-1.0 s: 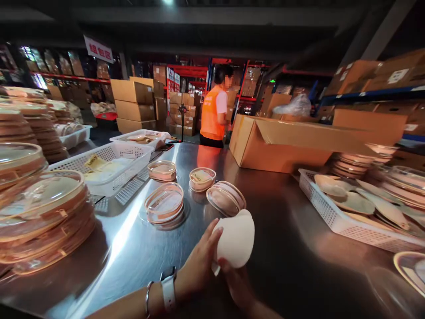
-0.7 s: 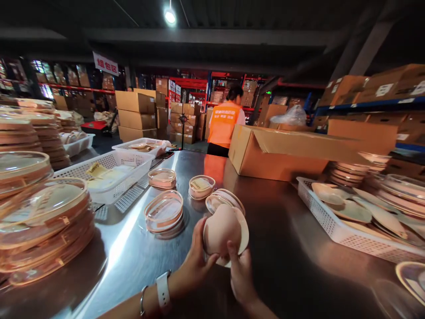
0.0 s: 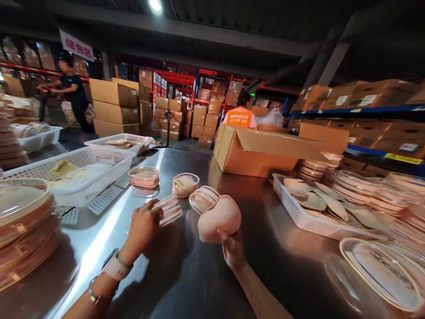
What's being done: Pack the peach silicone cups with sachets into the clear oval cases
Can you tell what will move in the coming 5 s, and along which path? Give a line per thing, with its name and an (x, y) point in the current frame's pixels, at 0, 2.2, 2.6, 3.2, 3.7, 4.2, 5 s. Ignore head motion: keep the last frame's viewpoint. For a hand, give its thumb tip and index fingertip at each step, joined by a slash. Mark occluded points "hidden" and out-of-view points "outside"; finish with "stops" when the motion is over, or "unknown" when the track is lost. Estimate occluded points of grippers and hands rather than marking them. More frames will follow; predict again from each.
peach silicone cup pair: (220, 219) (127, 173) outside hidden hidden hidden hidden
clear oval case: (167, 210) (132, 172) outside (23, 173) stops
clear oval case: (203, 198) (203, 198) (210, 206) (197, 212) (196, 222) (198, 223) (200, 224)
peach silicone cup pair: (207, 205) (207, 205) (209, 204) (196, 212) (196, 223) (197, 225) (199, 227)
left hand: (157, 212)/(163, 213) (88, 191)/(111, 178) outside (183, 219)/(177, 195) (195, 245)/(197, 228) unknown
right hand: (217, 228)/(219, 212) (200, 242)/(197, 247) (210, 224)/(210, 220) (207, 225)/(210, 211) unknown

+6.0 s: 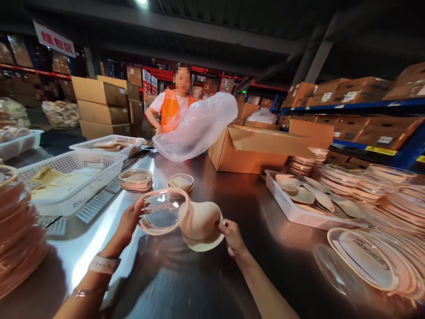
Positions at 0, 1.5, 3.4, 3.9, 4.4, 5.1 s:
clear oval case: (163, 211) (152, 210) (191, 223) (197, 225) (197, 225) (205, 242)
peach silicone cup pair: (201, 224) (188, 266) hidden hidden hidden hidden
right hand: (212, 223)/(216, 229) (193, 254)/(197, 252) (207, 225)/(203, 223) (199, 240)/(191, 245) (199, 244)/(192, 257) (220, 252)/(225, 220)

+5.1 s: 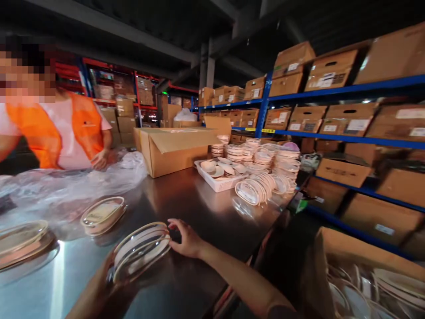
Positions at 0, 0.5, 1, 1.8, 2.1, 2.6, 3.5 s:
clear oval case: (141, 252) (203, 225) (235, 191) (227, 195) stops
clear oval case: (104, 215) (104, 215) (104, 215) (98, 212) (96, 232) (122, 247) (113, 256)
peach silicone cup pair: (104, 221) (104, 221) (104, 221) (98, 216) (96, 236) (122, 253) (113, 258)
yellow and white sachets: (103, 212) (103, 212) (103, 212) (97, 208) (97, 225) (125, 243) (114, 246)
left hand: (123, 273)/(118, 249) (137, 289)/(145, 263) (135, 286)/(142, 273) (110, 266)/(111, 251) (77, 271)/(74, 250) (115, 264)/(115, 237) (116, 268)/(126, 244)
right hand: (166, 249)/(165, 219) (214, 234)/(218, 215) (227, 202)/(237, 195) (100, 239)/(97, 218) (98, 258)/(93, 242) (141, 242)/(141, 247) (140, 240)/(138, 230)

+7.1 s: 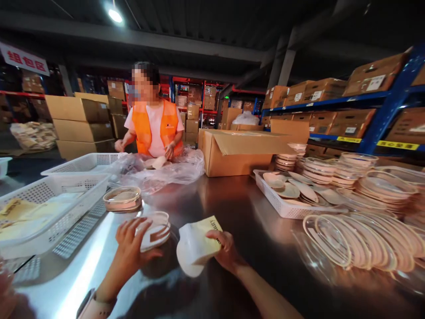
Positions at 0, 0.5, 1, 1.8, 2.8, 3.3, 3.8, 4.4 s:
peach silicone cup pair: (191, 255) (198, 252) (188, 263) (184, 267) (182, 234) (180, 238) (200, 238) (194, 244)
yellow and white sachets: (202, 237) (191, 220) (181, 219) (193, 225) (166, 235) (176, 239) (188, 267) hidden
left hand: (158, 248)/(150, 223) (175, 267)/(195, 259) unknown
right hand: (207, 243)/(203, 241) (212, 232)/(198, 232) (200, 237)/(191, 239) (197, 253)/(191, 247) (192, 263)/(203, 228) (198, 240)/(187, 247) unknown

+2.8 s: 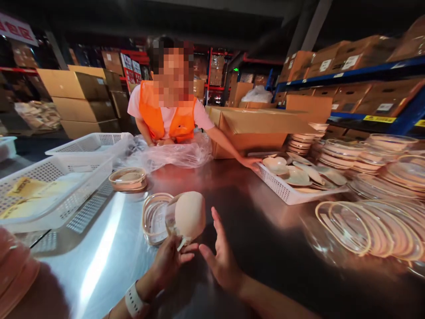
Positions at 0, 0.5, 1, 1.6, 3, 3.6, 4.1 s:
clear oval case: (158, 219) (158, 219) (158, 219) (158, 219) (186, 235) (182, 231) (188, 224)
peach silicone cup pair: (189, 216) (187, 221) (208, 222) (202, 227) (189, 236) (184, 232) (189, 225)
yellow and white sachets: (173, 217) (184, 222) (196, 248) hidden (201, 226) hidden hidden
left hand: (187, 235)/(186, 233) (191, 238)/(192, 235) (193, 251)/(186, 226) (192, 246)/(192, 231) (185, 235)/(189, 232) (180, 232)/(187, 224) (179, 248)/(189, 220)
right hand: (200, 246)/(212, 213) (207, 224)/(195, 229) unknown

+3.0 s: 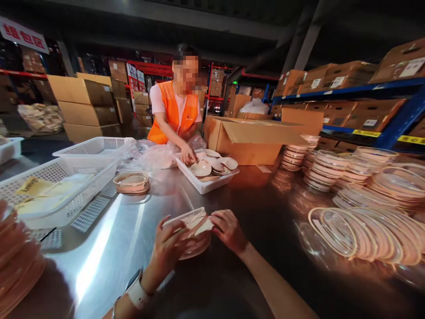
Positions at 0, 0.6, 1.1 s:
left hand: (187, 234)/(191, 231) (182, 232)/(189, 225) (180, 249)/(190, 222)

